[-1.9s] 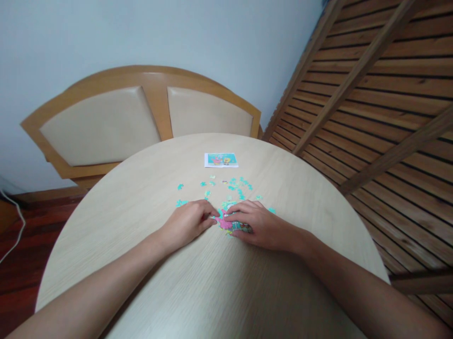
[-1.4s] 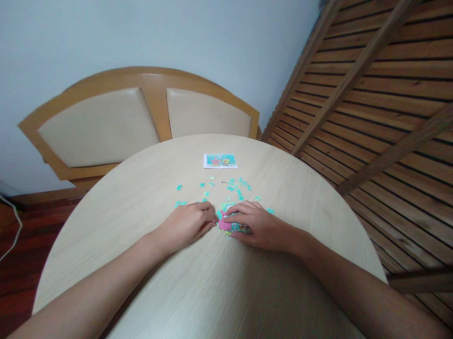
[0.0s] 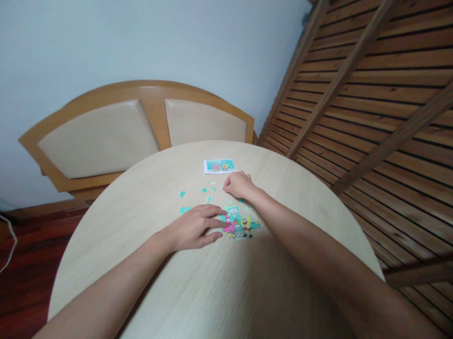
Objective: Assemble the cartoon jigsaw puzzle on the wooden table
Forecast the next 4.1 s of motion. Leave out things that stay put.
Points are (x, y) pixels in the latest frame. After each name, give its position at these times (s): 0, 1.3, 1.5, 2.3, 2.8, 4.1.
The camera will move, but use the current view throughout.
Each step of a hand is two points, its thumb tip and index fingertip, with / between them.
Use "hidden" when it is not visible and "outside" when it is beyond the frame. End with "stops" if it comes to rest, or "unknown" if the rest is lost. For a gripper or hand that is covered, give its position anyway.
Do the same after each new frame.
pink and dark puzzle piece: (225, 188) (221, 212) (218, 220) (220, 223) (222, 222) (221, 219)
left hand: (221, 235)/(232, 229) (220, 222)/(220, 224) (216, 224)/(221, 226) (216, 225)/(220, 229) (217, 224)/(222, 228) (219, 219)/(222, 222)
right hand: (224, 188)/(225, 189) (226, 215)/(222, 217) (228, 222)/(225, 218) (232, 228)/(225, 226) stops

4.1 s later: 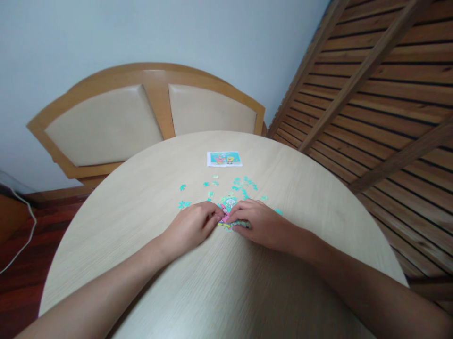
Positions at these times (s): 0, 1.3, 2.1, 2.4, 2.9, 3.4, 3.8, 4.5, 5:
turquoise puzzle piece: (279, 212) (279, 212) (279, 212) (279, 212) (279, 212) (279, 212) (279, 212) (278, 212) (273, 202)
left hand: (220, 217)/(223, 220) (217, 223)/(219, 226) (222, 225)/(223, 229) (219, 222)/(224, 225) (219, 223)/(225, 227) (220, 223)/(224, 225) (218, 214)/(221, 207) (209, 212)/(214, 207) (200, 205)/(205, 201)
right hand: (233, 226)/(226, 223) (227, 222)/(226, 223) (224, 225)/(225, 226) (227, 223)/(226, 223) (230, 222)/(226, 219) (230, 223)/(226, 219) (231, 224)/(226, 221) (280, 214)/(278, 204) (271, 197)/(273, 198)

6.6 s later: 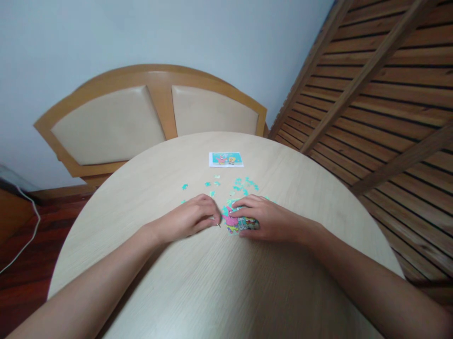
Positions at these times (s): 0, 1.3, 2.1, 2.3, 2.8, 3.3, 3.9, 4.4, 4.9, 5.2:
left hand: (221, 223)/(220, 227) (225, 223)/(227, 225) (227, 221)/(228, 224) (226, 220)/(227, 223) (224, 221)/(225, 221) (224, 229)/(225, 226) (209, 211)/(212, 205) (200, 207)/(203, 202) (188, 204)/(193, 204) (192, 199)/(198, 199)

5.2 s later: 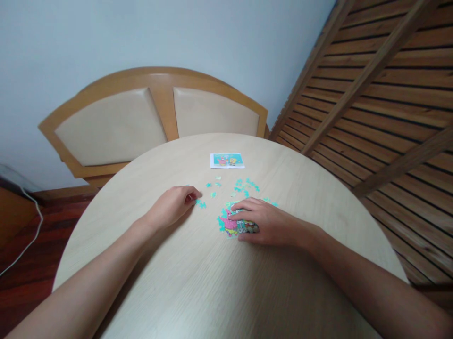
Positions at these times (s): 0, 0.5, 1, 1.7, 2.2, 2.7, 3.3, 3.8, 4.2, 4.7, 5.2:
pale green puzzle piece: hidden (256, 206) (256, 206) (256, 206) (255, 207) (254, 211) (254, 214) (230, 220) (222, 227) (222, 234) (222, 235)
left hand: (193, 200)/(200, 200) (183, 195)/(185, 188) (197, 197)/(194, 191) (217, 216)/(220, 195) (225, 233)/(232, 221) (226, 226)/(230, 219) (225, 227)/(230, 219) (231, 221)/(230, 224) (220, 227)/(222, 232) (218, 230)/(227, 236) (217, 231)/(222, 234)
right hand: (239, 239)/(229, 223) (267, 196)/(263, 193) (264, 198)/(260, 198) (253, 209)/(251, 205) (255, 209)/(252, 206) (253, 216)/(249, 213) (256, 218)/(250, 223) (227, 224)/(235, 224) (232, 232)/(229, 229) (234, 236)/(229, 235) (236, 242)/(226, 237)

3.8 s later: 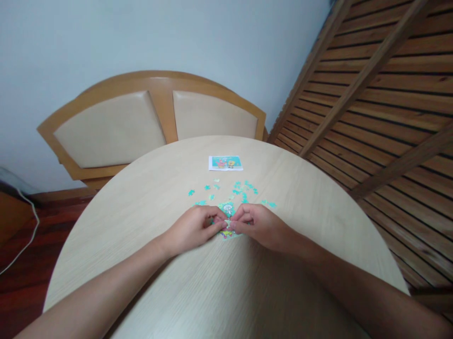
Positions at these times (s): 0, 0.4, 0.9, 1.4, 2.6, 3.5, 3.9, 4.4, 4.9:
pale green puzzle piece: (228, 223) (220, 230) (219, 237) (220, 238) hidden hidden hidden hidden hidden
pale green puzzle piece: (264, 202) (264, 202) (264, 202) (264, 202) hidden (260, 212) (259, 216) (248, 226) (246, 227)
left hand: (228, 223)/(228, 227) (217, 229)/(220, 234) (215, 233)/(225, 239) (215, 234)/(220, 237) (214, 242)/(226, 222) (226, 243)/(239, 226) (230, 249)/(240, 227) (229, 257)/(241, 231) (230, 259)/(243, 232)
right hand: (225, 227)/(233, 227) (230, 235)/(227, 231) (232, 239)/(227, 238) (234, 245)/(223, 240) (242, 206)/(235, 201) (260, 220)/(257, 212) (261, 220)/(261, 215) (249, 227)/(249, 228) (248, 228)/(248, 231)

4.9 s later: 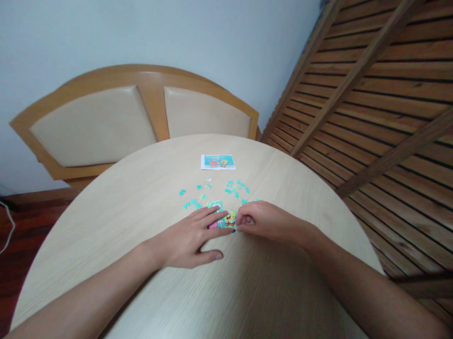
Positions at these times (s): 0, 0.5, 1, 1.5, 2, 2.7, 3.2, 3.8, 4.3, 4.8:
partly assembled cartoon puzzle: (222, 219) (225, 220) (228, 224) (230, 225) (228, 224) stops
pale green puzzle piece: (237, 227) (240, 229) (244, 237) (245, 242) (246, 241) (244, 240) hidden hidden hidden hidden
turquoise puzzle piece: (243, 202) (243, 202) (243, 202) (243, 202) (243, 202) (244, 201) (242, 217) stops
left hand: (222, 259)/(234, 231) (229, 262)/(239, 232) (232, 257)/(242, 235) (234, 275)/(245, 245) (237, 290)/(248, 250) (237, 286)/(248, 250) stops
right hand: (239, 227)/(240, 230) (249, 193)/(247, 192) (249, 193)/(247, 190) (249, 196)/(248, 193) (249, 196)/(247, 193) (247, 203)/(244, 206) (247, 220)/(239, 220) (245, 218)/(238, 216) (247, 219)/(236, 215) (245, 220)/(234, 216)

